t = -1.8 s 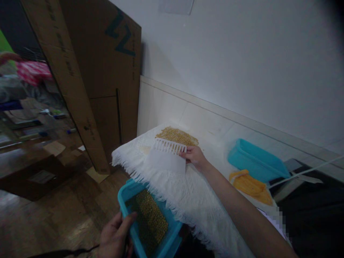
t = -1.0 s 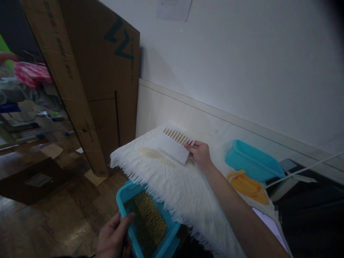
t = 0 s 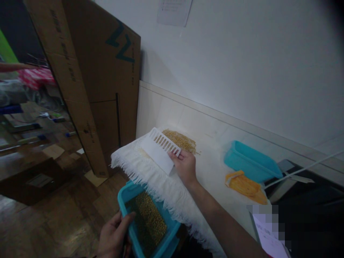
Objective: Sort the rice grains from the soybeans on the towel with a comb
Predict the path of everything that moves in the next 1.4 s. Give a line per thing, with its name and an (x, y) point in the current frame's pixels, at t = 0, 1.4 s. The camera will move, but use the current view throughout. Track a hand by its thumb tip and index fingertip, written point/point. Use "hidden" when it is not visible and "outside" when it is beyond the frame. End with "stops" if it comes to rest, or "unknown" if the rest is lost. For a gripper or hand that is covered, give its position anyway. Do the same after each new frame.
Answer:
right hand: (169, 153)/(169, 151) (172, 171)/(168, 170)

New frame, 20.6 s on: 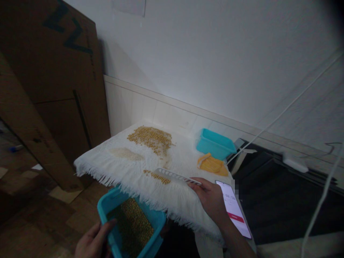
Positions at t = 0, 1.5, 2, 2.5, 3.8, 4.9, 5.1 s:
white plastic comb: (176, 178) (179, 160) (188, 199) (193, 203) (189, 208) (187, 210) (192, 202)
right hand: (191, 182)/(188, 181) (188, 160)/(188, 158) (201, 214)/(196, 205) (211, 217)/(204, 211) (208, 224)/(201, 218) (205, 227)/(198, 219) (208, 217)/(201, 210)

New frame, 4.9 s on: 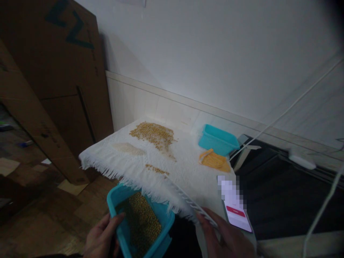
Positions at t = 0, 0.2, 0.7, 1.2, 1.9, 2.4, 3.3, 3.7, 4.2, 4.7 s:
white plastic comb: (187, 201) (192, 194) (187, 195) (187, 196) (191, 191) (187, 194) (181, 192) (190, 187) (186, 191) (180, 191)
right hand: (204, 217)/(197, 210) (207, 208)/(201, 202) (202, 209)/(198, 204) (201, 207)/(199, 203) (203, 199)/(201, 196) (203, 202)/(200, 200) (194, 205)/(190, 201) (202, 200)/(199, 195) (199, 200)/(198, 197) (192, 206)/(189, 201)

